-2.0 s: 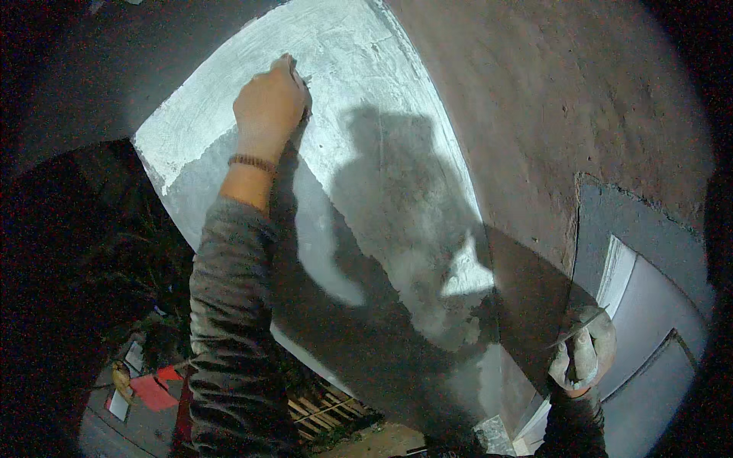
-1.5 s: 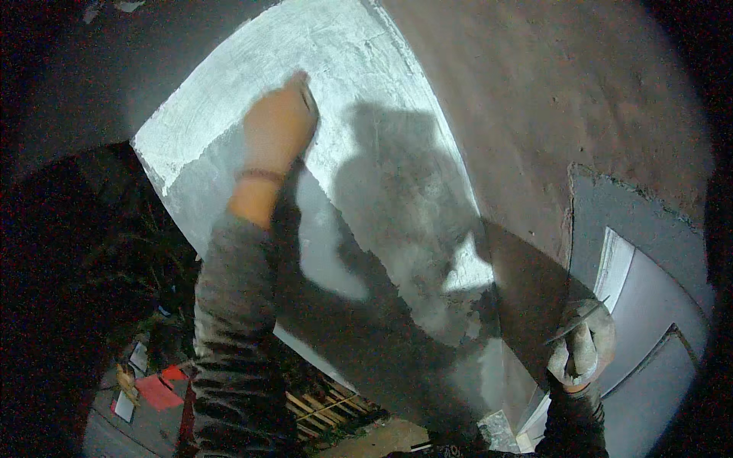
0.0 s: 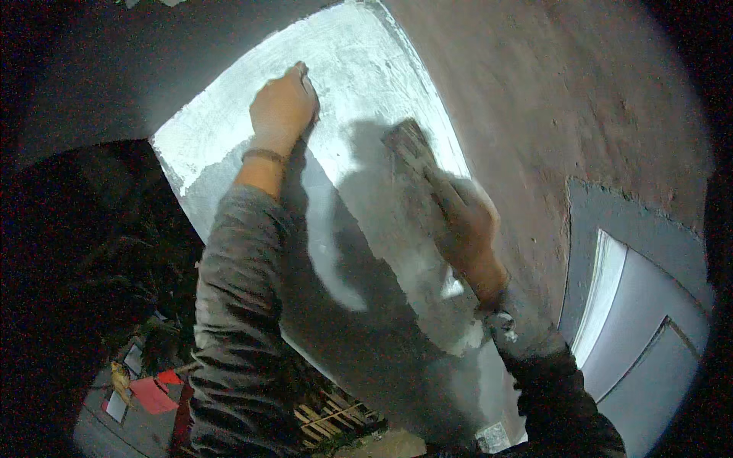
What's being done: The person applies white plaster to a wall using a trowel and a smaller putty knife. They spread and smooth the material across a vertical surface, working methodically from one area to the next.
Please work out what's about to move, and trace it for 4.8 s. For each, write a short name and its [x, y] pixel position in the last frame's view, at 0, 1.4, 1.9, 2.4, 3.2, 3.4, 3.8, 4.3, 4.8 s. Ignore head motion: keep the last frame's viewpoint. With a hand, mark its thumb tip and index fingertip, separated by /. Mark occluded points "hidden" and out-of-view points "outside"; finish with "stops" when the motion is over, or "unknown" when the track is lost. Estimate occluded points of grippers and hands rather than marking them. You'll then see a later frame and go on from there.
metal putty knife: [307, 78] [283, 167] [261, 155] [251, 159] stops
flat rectangular trowel blade: [415, 155] [318, 166] [334, 104] [334, 126] [310, 108] [317, 119] [327, 132] [338, 93] [335, 83]
left hand: [306, 77]/[299, 71] [293, 176]/[317, 178] [263, 165]/[275, 177] [257, 170]/[272, 177] [258, 174]/[270, 178] [258, 175]/[267, 180] stops
right hand: [434, 201]/[426, 167] [311, 193]/[311, 168] [322, 118]/[335, 109] [320, 129]/[328, 128] [299, 117]/[305, 112] [305, 125]/[305, 121] [311, 124]/[307, 119] [330, 99]/[333, 95] [333, 94]/[341, 89]

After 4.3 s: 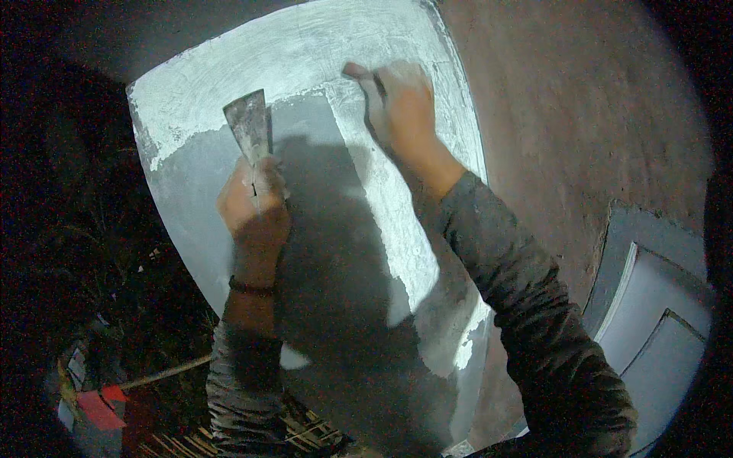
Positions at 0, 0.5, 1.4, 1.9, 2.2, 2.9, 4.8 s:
flat rectangular trowel blade: [376, 76] [373, 64] [415, 104] [429, 177] [405, 149] [391, 177] [415, 226]
left hand: [260, 157]/[270, 168] [260, 156]/[268, 171] [262, 156]/[268, 163] [265, 156]/[269, 168] [259, 157]/[268, 166] [270, 150]/[278, 160] [280, 139]/[285, 135]
right hand: [365, 80]/[368, 78] [370, 75]/[377, 72] [399, 102]/[402, 103] [417, 180]/[403, 176] [395, 157]/[407, 160] [382, 182]/[378, 177] [415, 253]/[420, 247]

